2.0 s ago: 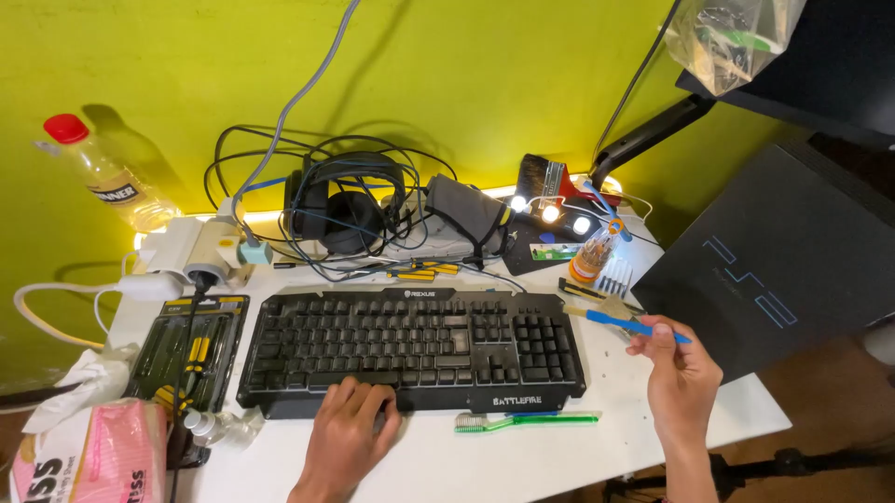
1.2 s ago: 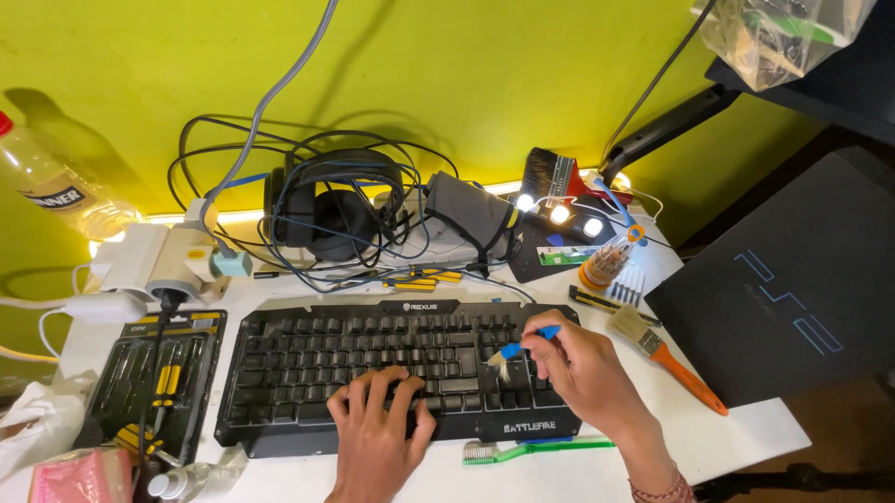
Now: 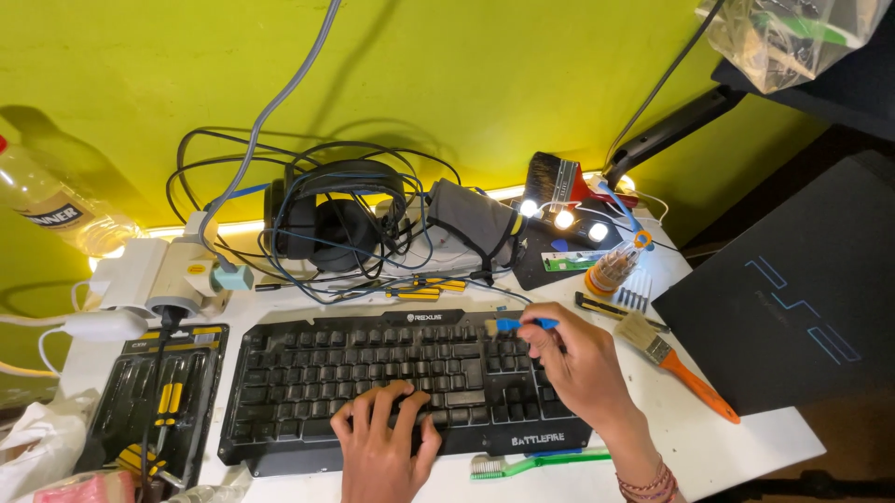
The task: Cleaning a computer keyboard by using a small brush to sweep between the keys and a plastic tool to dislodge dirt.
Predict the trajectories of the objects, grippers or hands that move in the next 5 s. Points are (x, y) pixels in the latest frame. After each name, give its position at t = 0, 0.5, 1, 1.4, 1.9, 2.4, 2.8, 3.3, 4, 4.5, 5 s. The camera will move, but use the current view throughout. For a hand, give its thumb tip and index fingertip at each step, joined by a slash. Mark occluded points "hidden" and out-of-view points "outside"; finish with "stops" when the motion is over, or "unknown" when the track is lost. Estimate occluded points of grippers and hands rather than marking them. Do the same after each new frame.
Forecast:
small blue-handled brush: (520, 324) (505, 304) (504, 299) (508, 305) (522, 294) (531, 295) (540, 296) (553, 295) (579, 300) (577, 318) (588, 320)
right hand: (527, 332)/(522, 327) (505, 304)/(503, 306) (500, 293)/(497, 299) (515, 290)/(512, 300) (530, 291)/(520, 293) (543, 284)/(535, 299) (553, 282)/(543, 294) (575, 284)/(559, 289) (605, 286)/(588, 297) (599, 298)/(583, 316) (609, 304)/(593, 315)

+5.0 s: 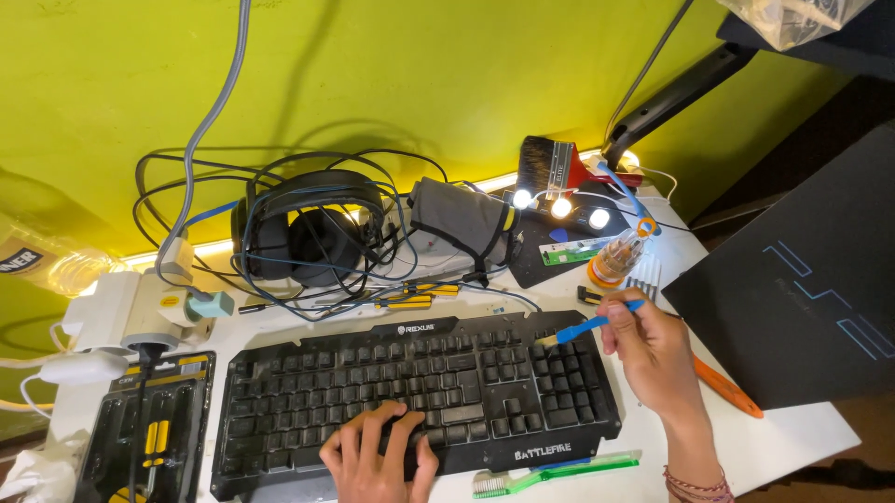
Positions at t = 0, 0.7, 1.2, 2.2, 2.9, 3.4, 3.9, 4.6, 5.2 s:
small blue-handled brush: (590, 324) (579, 304) (566, 327) (519, 314) (531, 320) (526, 330) (519, 334) (534, 326) (520, 336)
right hand: (613, 307)/(596, 318) (614, 290)/(594, 300) (593, 310)/(574, 322) (521, 315)/(519, 312) (543, 318)/(540, 320) (532, 324)/(531, 326) (523, 321)/(527, 337) (546, 320)/(540, 324) (529, 330)/(527, 332)

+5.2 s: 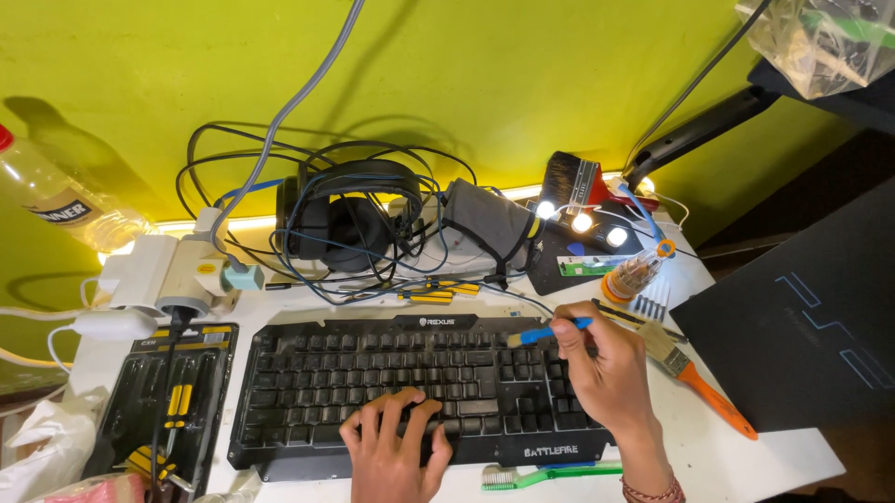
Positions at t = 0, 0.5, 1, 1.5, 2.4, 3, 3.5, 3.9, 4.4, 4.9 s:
small blue-handled brush: (547, 333) (545, 320) (532, 329) (539, 332) (537, 325) (513, 316) (534, 319) (560, 327) (571, 372) (565, 400)
right hand: (558, 327)/(551, 330) (554, 326)/(546, 325) (533, 325)/(530, 330) (550, 324)/(540, 334) (545, 323)/(539, 323) (503, 320)/(501, 312) (538, 319)/(534, 321) (567, 318)/(564, 324) (598, 369)/(581, 373) (593, 412)/(577, 402)

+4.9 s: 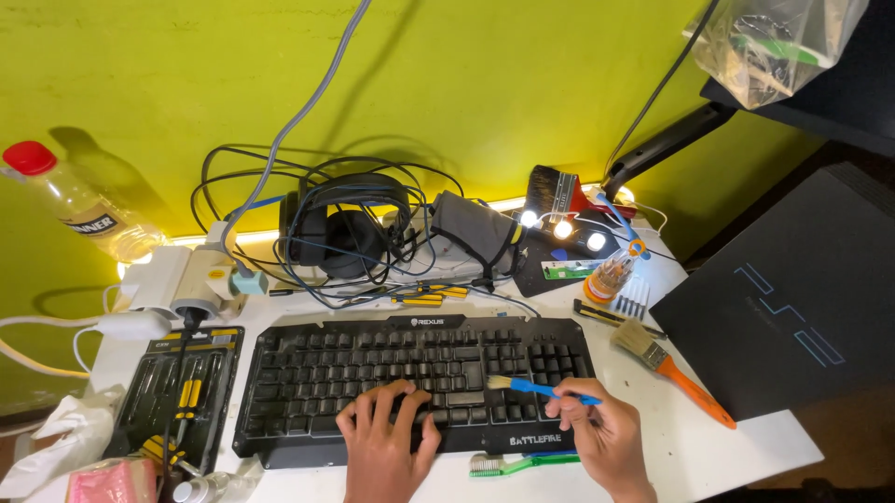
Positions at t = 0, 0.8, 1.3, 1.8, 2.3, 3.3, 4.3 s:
small blue-handled brush: (543, 390) (539, 403) (546, 393) (541, 374) (541, 336) (571, 324) (569, 327)
right hand: (568, 399)/(555, 393) (539, 447)/(545, 422) (548, 426)/(549, 407) (541, 374)/(542, 373) (544, 330)/(539, 336) (601, 306)/(585, 313) (603, 308)/(585, 317)

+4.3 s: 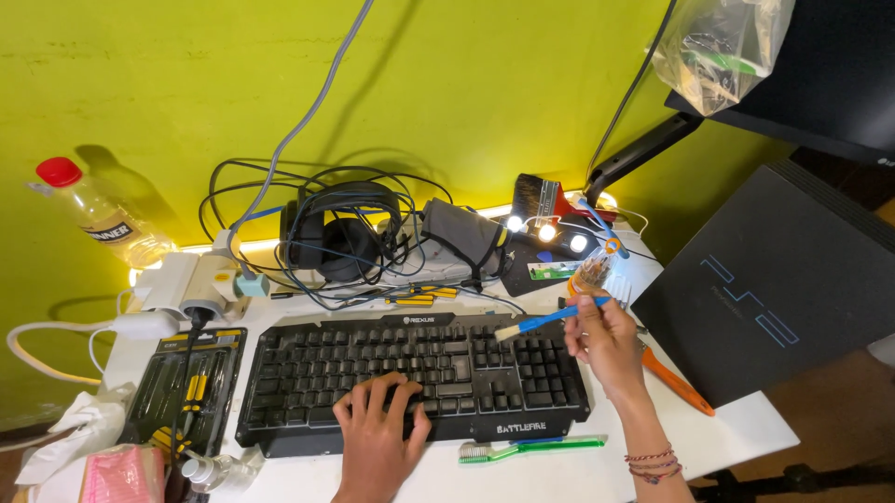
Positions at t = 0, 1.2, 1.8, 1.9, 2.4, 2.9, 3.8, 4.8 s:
small blue-handled brush: (551, 319) (510, 336) (518, 357) (517, 356) (514, 335) (515, 355) (496, 329) (495, 328)
right hand: (581, 299)/(566, 309) (511, 336)/(507, 332) (516, 369)/(513, 357) (517, 368)/(511, 356) (516, 353)/(514, 335) (519, 359)/(518, 351) (510, 337)/(494, 326) (509, 336)/(501, 329)

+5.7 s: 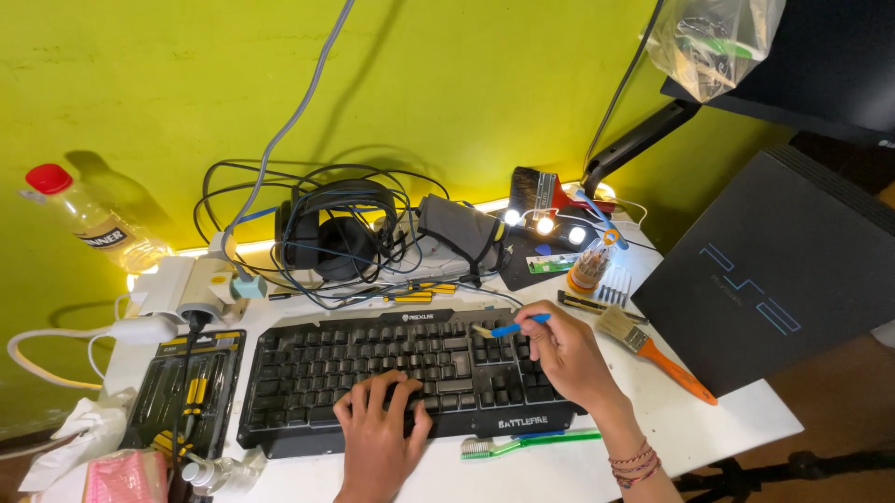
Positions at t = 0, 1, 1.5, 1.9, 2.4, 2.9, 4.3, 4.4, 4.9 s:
small blue-handled brush: (512, 327) (552, 305) (557, 313) (553, 321) (579, 305) (532, 320) (472, 330) (457, 332) (448, 318)
right hand: (527, 323)/(517, 326) (564, 300)/(558, 295) (571, 304)/(565, 302) (571, 314)/(560, 312) (588, 307)/(585, 297) (552, 313)/(540, 311) (478, 325)/(471, 329) (464, 326)/(455, 332) (461, 309)/(454, 311)

